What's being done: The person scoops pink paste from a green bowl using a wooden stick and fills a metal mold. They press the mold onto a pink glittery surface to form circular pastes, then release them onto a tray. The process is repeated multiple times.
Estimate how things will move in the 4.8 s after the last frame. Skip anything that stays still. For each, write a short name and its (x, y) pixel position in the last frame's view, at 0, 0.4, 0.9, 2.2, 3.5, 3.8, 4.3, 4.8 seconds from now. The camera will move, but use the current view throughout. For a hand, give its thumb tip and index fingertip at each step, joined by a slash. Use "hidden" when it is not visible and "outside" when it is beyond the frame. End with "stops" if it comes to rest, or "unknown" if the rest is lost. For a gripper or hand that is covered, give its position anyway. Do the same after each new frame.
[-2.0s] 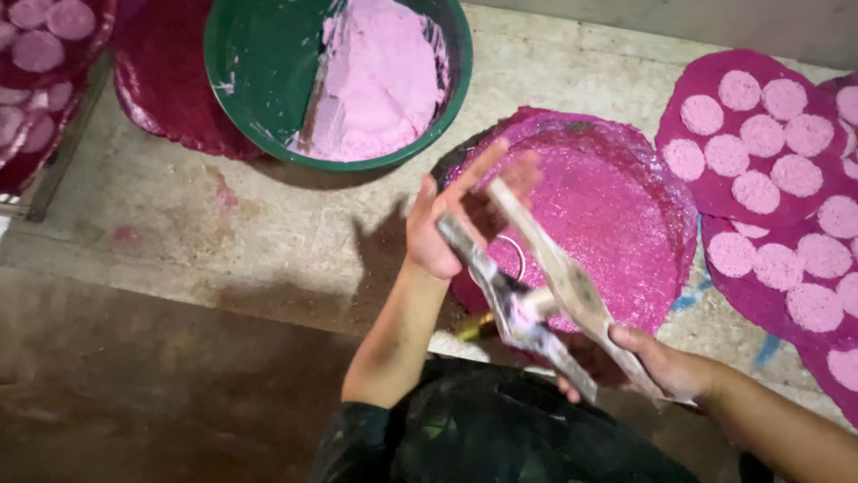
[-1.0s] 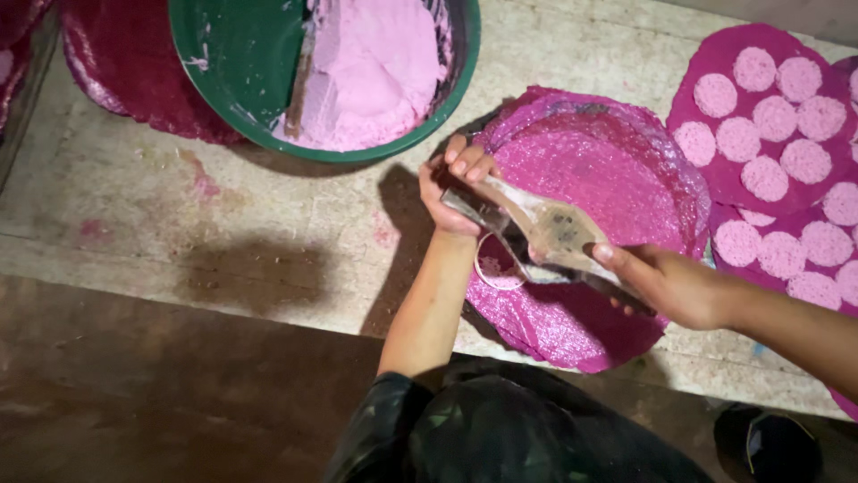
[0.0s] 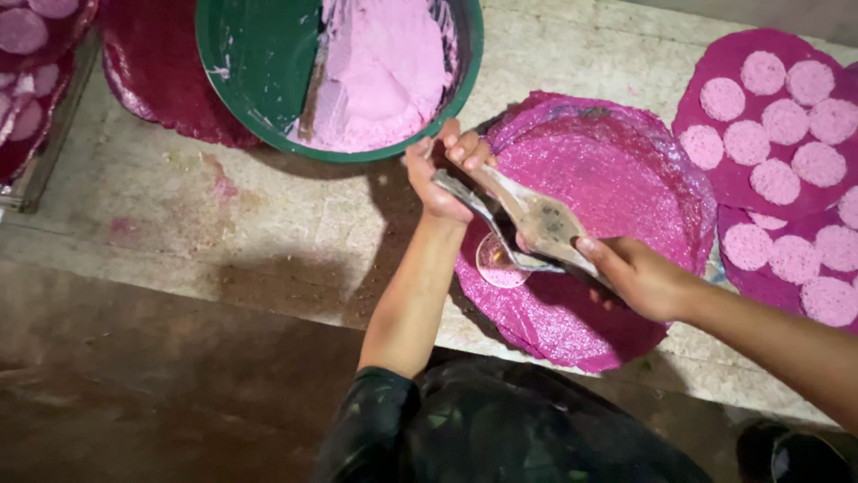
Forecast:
wooden hand press with brass nozzle: (536, 233) (538, 238) (717, 257) (822, 301) (552, 209) (531, 214) (538, 195) (546, 194)
white ring mold: (503, 262) (503, 262) (503, 262) (555, 290) (520, 229) stops
round tray with glittery pink mats: (585, 231) (585, 231) (560, 230) (571, 218) stops
left hand: (425, 134)/(445, 144) (431, 136)/(466, 130) (451, 231)/(427, 195) (528, 319)/(530, 244) (457, 123)/(471, 137) (441, 135)/(450, 151) (454, 112)/(460, 130) (467, 111)/(471, 129)
right hand: (580, 237)/(581, 272) (605, 268)/(568, 283) (743, 335)/(671, 279) (819, 371)/(772, 315) (597, 212)/(597, 250) (571, 220)/(576, 258) (573, 204)/(576, 214) (590, 204)/(591, 229)

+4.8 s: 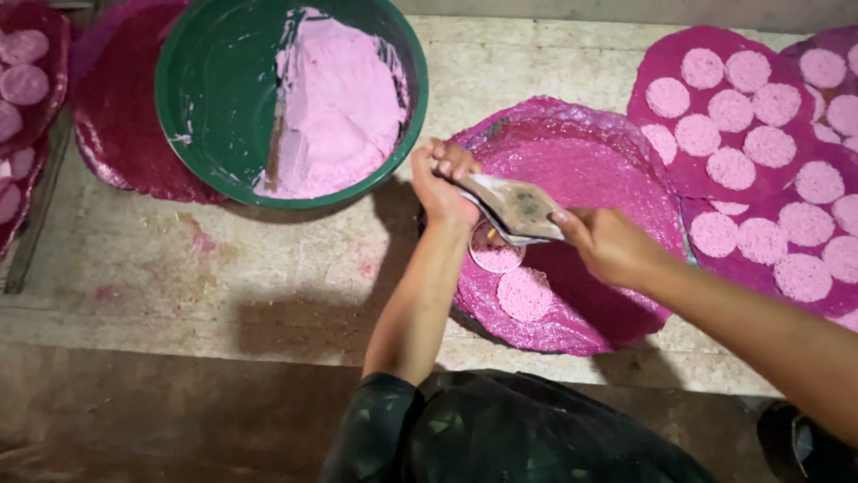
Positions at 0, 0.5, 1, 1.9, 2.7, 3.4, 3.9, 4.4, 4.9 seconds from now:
wooden hand press with brass nozzle: (517, 212) (497, 223) (674, 234) (731, 270) outside (332, 334) (201, 326) (237, 298) (242, 298)
white ring mold: (496, 247) (496, 247) (497, 248) (484, 242) (499, 185) stops
left hand: (430, 146)/(437, 162) (413, 166)/(433, 150) (490, 282)/(500, 214) (478, 273)/(484, 210) (510, 460)/(540, 444) (291, 355)/(310, 334) (177, 357)/(227, 314) (200, 348)/(214, 339) (208, 341)/(222, 328)
right hand: (560, 215)/(568, 238) (545, 233)/(540, 252) (704, 300)/(641, 275) (750, 332)/(683, 311) outside/(631, 476) (408, 260)/(415, 260) (271, 235)/(257, 242) (154, 370)/(87, 403) (180, 342)/(125, 357)

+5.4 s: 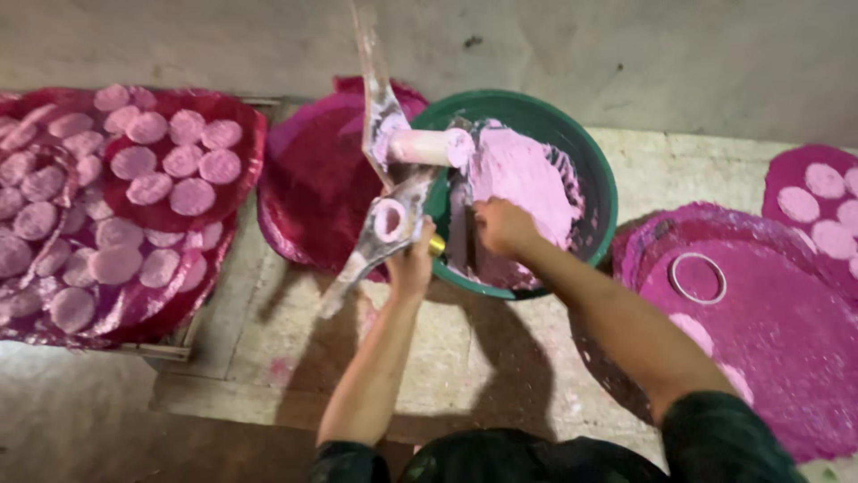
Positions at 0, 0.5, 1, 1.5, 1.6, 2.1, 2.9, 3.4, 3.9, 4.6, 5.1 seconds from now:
wooden hand press with brass nozzle: (398, 190) (399, 212) (404, 209) (366, 184) (410, 199) (457, 263) (424, 272) (415, 266) (368, 233) (390, 215) (513, 273)
flat wooden stick: (469, 235) (472, 216) (474, 199) (547, 214) (556, 216) (586, 266) (631, 259) (623, 274) (536, 252) (458, 281) (480, 249)
left hand: (429, 224)/(416, 210) (432, 231)/(416, 208) (432, 228)/(427, 219) (389, 187)/(341, 155) (434, 212)/(397, 164) (482, 285)/(476, 236) (443, 270)/(441, 233) (429, 262)/(418, 213) (396, 238)/(376, 193) (408, 230)/(389, 194) (493, 316)/(500, 288)
right hand: (479, 224)/(475, 217) (546, 162)/(530, 147) (487, 218)/(491, 204) (589, 228)/(576, 224) (608, 233)/(584, 227) (540, 291)/(520, 277) (591, 294)/(565, 275) (574, 297)/(556, 273) (570, 274)/(545, 249) (487, 308)/(473, 277) (617, 222)/(609, 157)

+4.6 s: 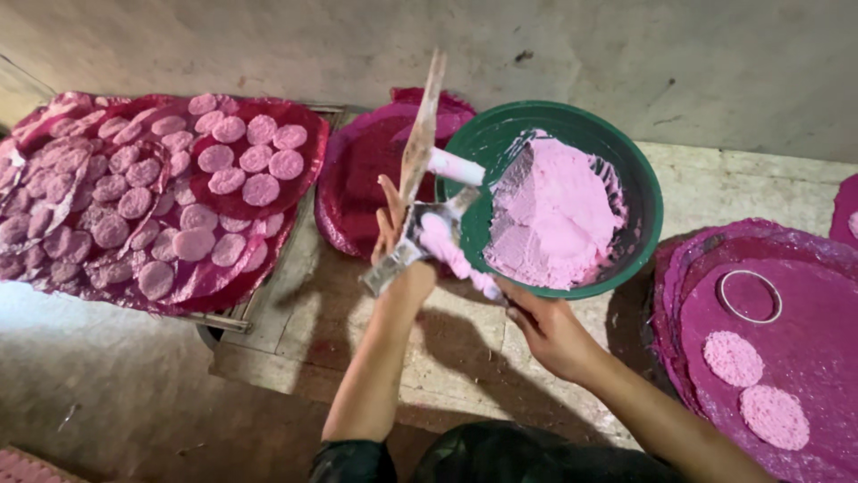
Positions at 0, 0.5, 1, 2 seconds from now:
wooden hand press with brass nozzle: (424, 215) (538, 274) (719, 416) outside
flat wooden stick: (485, 283) (509, 255) (530, 230) (530, 230)
round tray with glittery pink mats: (775, 349) (775, 349) (775, 349) (752, 341)
left hand: (440, 229)/(424, 194) (516, 315)/(525, 289) (673, 461)/(708, 418) (672, 324)/(631, 280)
right hand: (510, 306)/(499, 275) (642, 227)/(638, 165) (816, 466)/outside outside

